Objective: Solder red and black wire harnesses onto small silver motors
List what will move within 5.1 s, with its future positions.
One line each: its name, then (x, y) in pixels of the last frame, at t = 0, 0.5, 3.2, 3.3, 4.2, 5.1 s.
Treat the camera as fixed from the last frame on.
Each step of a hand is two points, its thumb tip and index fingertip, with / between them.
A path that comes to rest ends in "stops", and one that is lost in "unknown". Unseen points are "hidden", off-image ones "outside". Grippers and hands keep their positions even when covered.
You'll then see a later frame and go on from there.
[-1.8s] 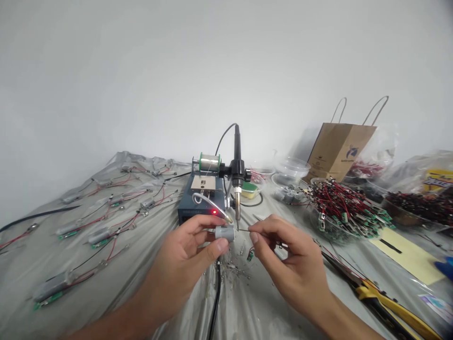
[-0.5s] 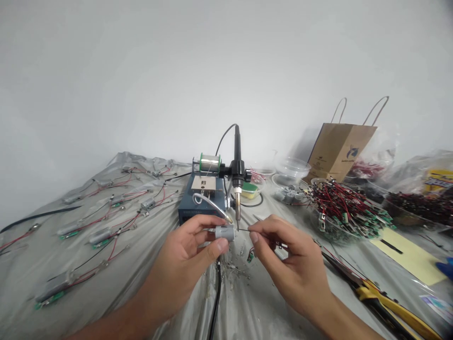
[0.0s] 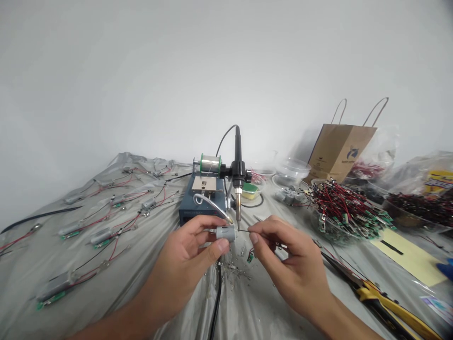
small silver motor: (225, 233) (225, 235) hidden (231, 273) (223, 244) (229, 236)
red and black wire harness with green board: (253, 252) (252, 253) hidden (273, 289) (260, 284) (265, 275)
right hand: (253, 233)/(250, 241) (254, 234)/(249, 243) (255, 156)/(258, 153) (258, 153)/(260, 151) (261, 218)/(260, 223) (263, 220)/(262, 226)

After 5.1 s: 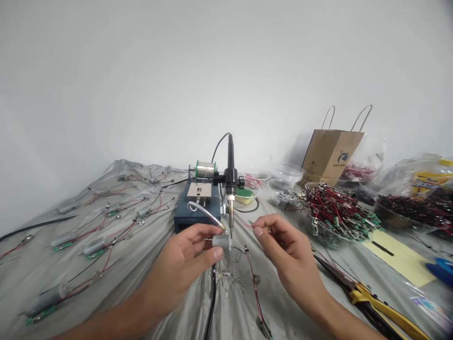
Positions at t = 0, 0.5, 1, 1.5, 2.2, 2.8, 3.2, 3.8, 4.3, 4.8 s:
short red wire: (248, 225) (245, 230) (243, 234) (240, 235) (240, 235) stops
right hand: (253, 226)/(253, 231) (249, 231)/(247, 236) (248, 233)/(245, 238) (248, 235)/(245, 239) stops

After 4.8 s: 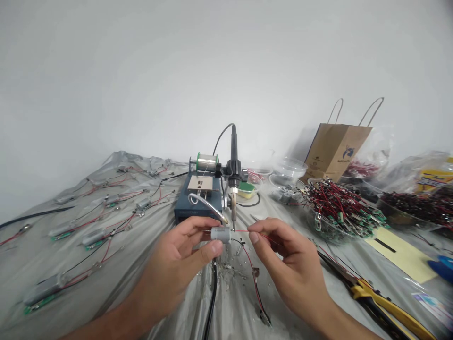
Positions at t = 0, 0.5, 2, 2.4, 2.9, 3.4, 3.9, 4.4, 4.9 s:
small silver motor: (221, 234) (220, 234) (220, 234) (220, 235) (220, 235) (221, 236) (221, 236) (221, 244) (219, 246)
red and black wire harness with green board: (255, 272) (255, 272) (254, 272) (254, 272) (255, 272) (255, 272) (255, 272) (255, 274) (257, 286)
left hand: (223, 237)/(219, 224) (223, 236)/(220, 225) (223, 238)/(219, 226) (224, 239)/(220, 226) (223, 239)/(220, 226) (224, 239)/(221, 227) (225, 239)/(220, 227) (222, 245)/(220, 235) (221, 249)/(217, 236)
right hand: (251, 231)/(247, 235) (252, 231)/(247, 236) (251, 233)/(247, 237) (252, 233)/(248, 238) (252, 233)/(247, 238) (250, 232)/(247, 238) (250, 233)/(247, 238) (250, 236)/(247, 244) (257, 239)/(254, 244)

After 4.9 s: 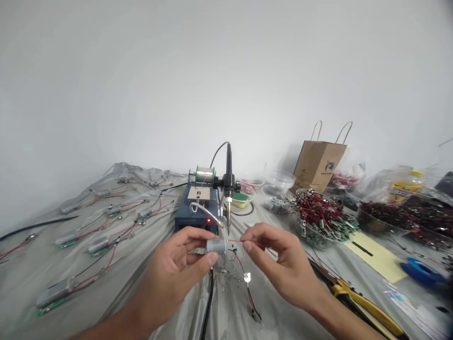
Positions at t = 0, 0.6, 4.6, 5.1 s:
small silver motor: (216, 246) (205, 239) hidden hidden
red and black wire harness with green board: (247, 278) (255, 305) hidden hidden
left hand: (217, 248)/(214, 238) (207, 244)/(202, 228) unknown
right hand: (247, 239)/(245, 244) outside/(225, 328) (245, 180)/(247, 178) (242, 173)/(245, 171)

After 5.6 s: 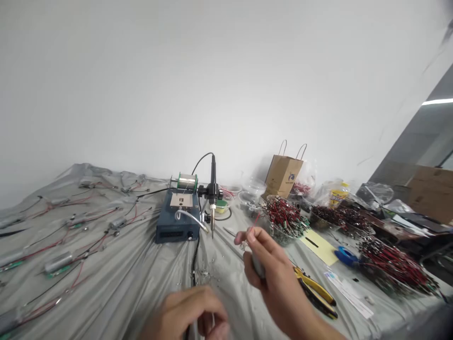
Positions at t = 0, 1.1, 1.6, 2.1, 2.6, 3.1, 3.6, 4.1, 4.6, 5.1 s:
small silver motor: (257, 263) (221, 286) (200, 289) (199, 270) (202, 271) (202, 279) (198, 269) (199, 272) (191, 256) (190, 254)
short red wire: (243, 245) hidden (258, 220) (246, 200) (224, 260) (224, 269) (223, 279) (223, 289) (232, 223) (229, 226)
left hand: (226, 323)/(225, 327) (225, 306)/(222, 280) (206, 292)/(204, 270) (204, 269)/(200, 263) (209, 271)/(207, 262) (206, 281)/(209, 272) (203, 267)/(201, 263) (204, 271)/(203, 264) (199, 254)/(197, 246) (195, 250)/(190, 246)

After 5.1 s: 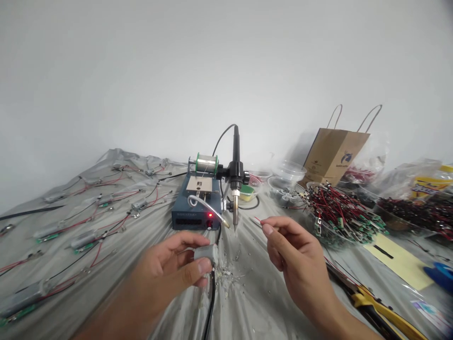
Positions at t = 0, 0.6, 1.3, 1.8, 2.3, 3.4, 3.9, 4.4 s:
small silver motor: (205, 255) (191, 238) (189, 234) (199, 247) (201, 252) (199, 248) (197, 245) (196, 243)
short red wire: (259, 222) (273, 210) (274, 203) (273, 212) (269, 208) stops
left hand: (211, 252)/(206, 243) (196, 235)/(191, 227) (195, 232)/(189, 222) (203, 243)/(201, 232) (204, 251)/(201, 240) (204, 248)/(201, 238) (202, 245)/(198, 236) (201, 242)/(197, 234)
right hand: (265, 223)/(262, 225) (276, 212)/(276, 219) (279, 209)/(279, 213) (275, 204)/(275, 209) (275, 206)/(272, 214) (275, 210)/(273, 217) stops

